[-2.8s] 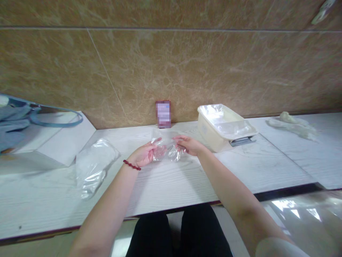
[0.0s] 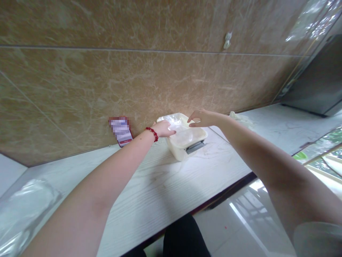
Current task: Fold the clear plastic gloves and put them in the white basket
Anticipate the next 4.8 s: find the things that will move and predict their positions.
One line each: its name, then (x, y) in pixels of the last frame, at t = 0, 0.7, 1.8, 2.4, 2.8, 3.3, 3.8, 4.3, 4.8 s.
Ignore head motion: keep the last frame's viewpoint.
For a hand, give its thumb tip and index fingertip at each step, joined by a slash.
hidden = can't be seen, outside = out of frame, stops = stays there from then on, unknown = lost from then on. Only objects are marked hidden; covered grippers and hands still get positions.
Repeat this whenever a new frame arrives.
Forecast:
left hand: (176, 132)/(172, 128) (180, 133)/(177, 132) (160, 146)/(162, 144) (56, 216)/(59, 205) unknown
right hand: (190, 126)/(188, 124) (195, 135)/(190, 133) (209, 132)/(207, 132) (147, 170)/(145, 173) (136, 175)/(134, 178) stops

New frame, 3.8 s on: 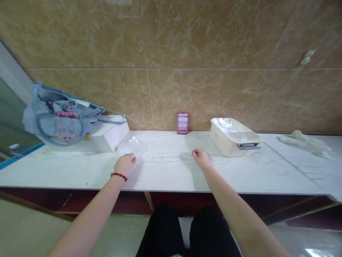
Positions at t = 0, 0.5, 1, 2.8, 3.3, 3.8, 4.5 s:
clear plastic glove: hidden hidden hidden hidden (127, 157) (164, 156) (179, 138)
right hand: (194, 152)/(192, 154) (193, 152)/(192, 154) (194, 152)/(192, 154) (124, 162)/(128, 151) (146, 162)/(139, 142) (179, 146)/(176, 145) (191, 124)/(192, 118)

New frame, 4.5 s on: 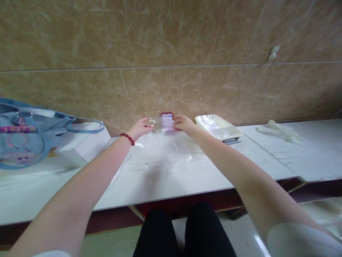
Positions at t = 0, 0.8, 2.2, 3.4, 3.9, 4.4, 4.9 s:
clear plastic glove: (162, 141) (169, 145) (159, 158) (164, 159) (168, 159) (176, 157) (178, 156)
left hand: (153, 129)/(150, 119) (160, 155)/(161, 154) unknown
right hand: (173, 126)/(174, 119) (182, 151)/(177, 143) (164, 166)/(161, 161) (172, 159)/(168, 160) (184, 151)/(180, 149) (186, 148)/(185, 148) (185, 152)/(184, 138)

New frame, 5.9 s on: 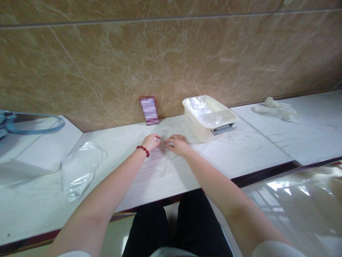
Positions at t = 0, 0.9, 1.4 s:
clear plastic glove: (160, 152) (158, 154) (154, 156)
left hand: (160, 143)/(161, 139) (158, 153)/(160, 145) (149, 152)/(153, 148)

